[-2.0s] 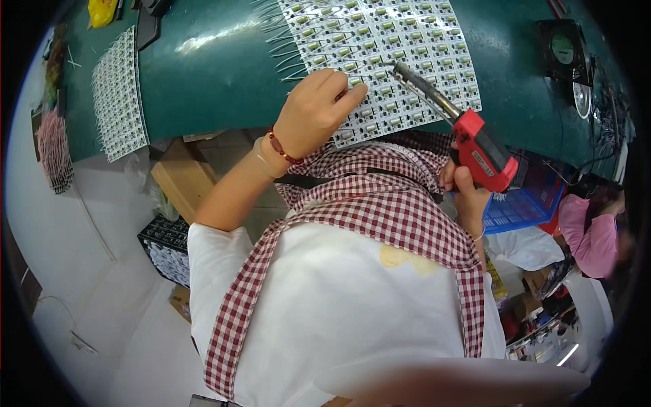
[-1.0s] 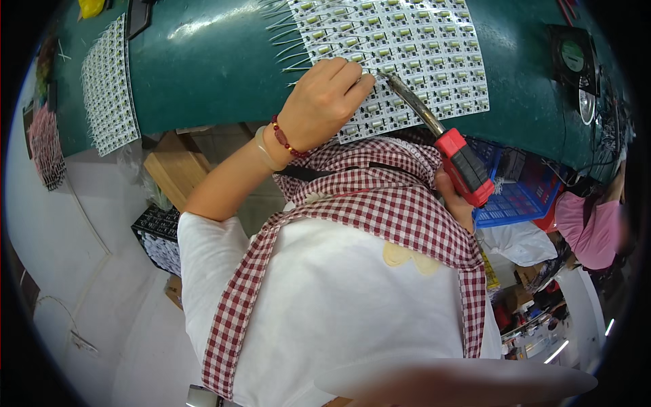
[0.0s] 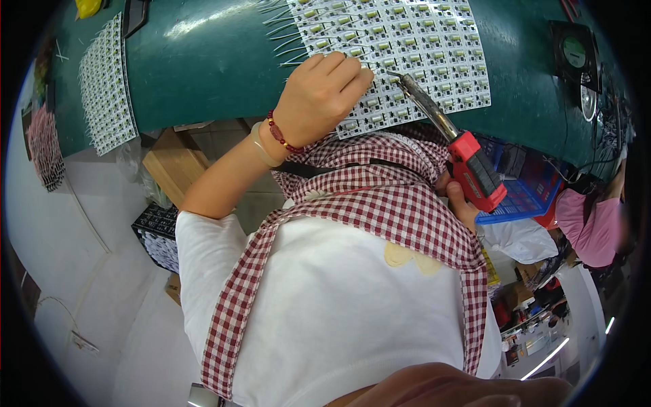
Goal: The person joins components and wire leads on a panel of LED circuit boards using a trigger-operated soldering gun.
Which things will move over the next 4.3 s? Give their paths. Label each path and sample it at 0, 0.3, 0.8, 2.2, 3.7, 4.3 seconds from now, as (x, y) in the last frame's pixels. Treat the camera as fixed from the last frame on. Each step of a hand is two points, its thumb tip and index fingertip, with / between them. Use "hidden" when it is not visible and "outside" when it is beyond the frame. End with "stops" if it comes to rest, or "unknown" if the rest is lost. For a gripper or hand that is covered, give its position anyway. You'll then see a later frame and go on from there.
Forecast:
red and black soldering gun: (468, 159) (462, 160) (465, 166) (464, 171) (459, 177) (467, 180)
left hand: (354, 86)/(368, 75) (352, 85)/(370, 76) (352, 87)/(370, 78) (358, 100)/(376, 90) stops
right hand: (447, 182)/(445, 175) (440, 183)/(440, 174) (436, 185)/(438, 176) (434, 191)/(438, 181) (435, 195)/(440, 184) (437, 199)/(440, 191)

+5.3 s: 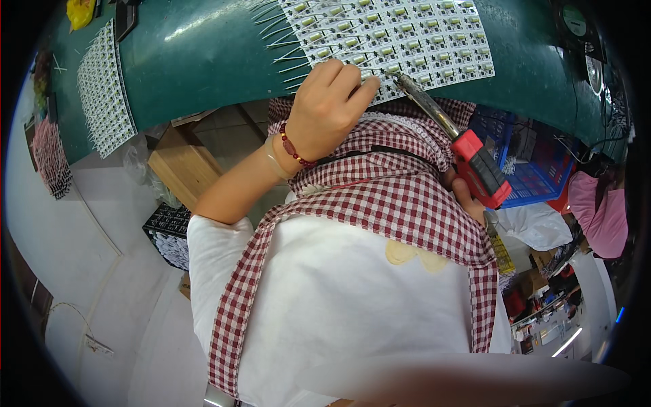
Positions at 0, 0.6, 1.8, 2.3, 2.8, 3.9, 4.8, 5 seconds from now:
red and black soldering gun: (472, 156) (474, 161) (475, 167) (475, 166) (470, 165) (476, 169) (478, 170) (473, 168)
left hand: (356, 93)/(375, 80) (358, 91)/(377, 79) (360, 88)/(373, 84) (363, 87)/(373, 83) (357, 88)/(375, 84) (356, 89)/(373, 83) (341, 100)/(359, 93) (361, 106)/(380, 100)
right hand: (447, 179)/(449, 169) (447, 182)/(451, 170) (449, 188)/(450, 181) stops

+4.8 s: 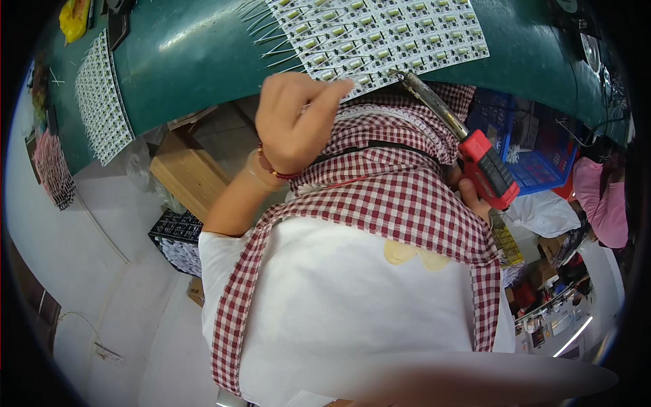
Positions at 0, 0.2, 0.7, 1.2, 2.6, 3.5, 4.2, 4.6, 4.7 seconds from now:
red and black soldering gun: (480, 157) (475, 156) (474, 155) (472, 155) (499, 146) (482, 154) (490, 153) (487, 147) (485, 144)
left hand: (331, 91)/(348, 82) (353, 96)/(371, 88) (355, 99)/(371, 87) (359, 100)/(369, 83) (337, 97)/(350, 88) (382, 86)/(393, 78) (382, 82)/(392, 78) (375, 70)/(384, 63) (377, 68)/(385, 61)
right hand: (455, 178)/(454, 172) (450, 180)/(452, 171) (450, 178)/(452, 169) (447, 178)/(450, 167) (478, 170)/(473, 139) (459, 175)/(460, 162) (469, 175)/(465, 161) (465, 169)/(461, 159) (462, 168)/(460, 157)

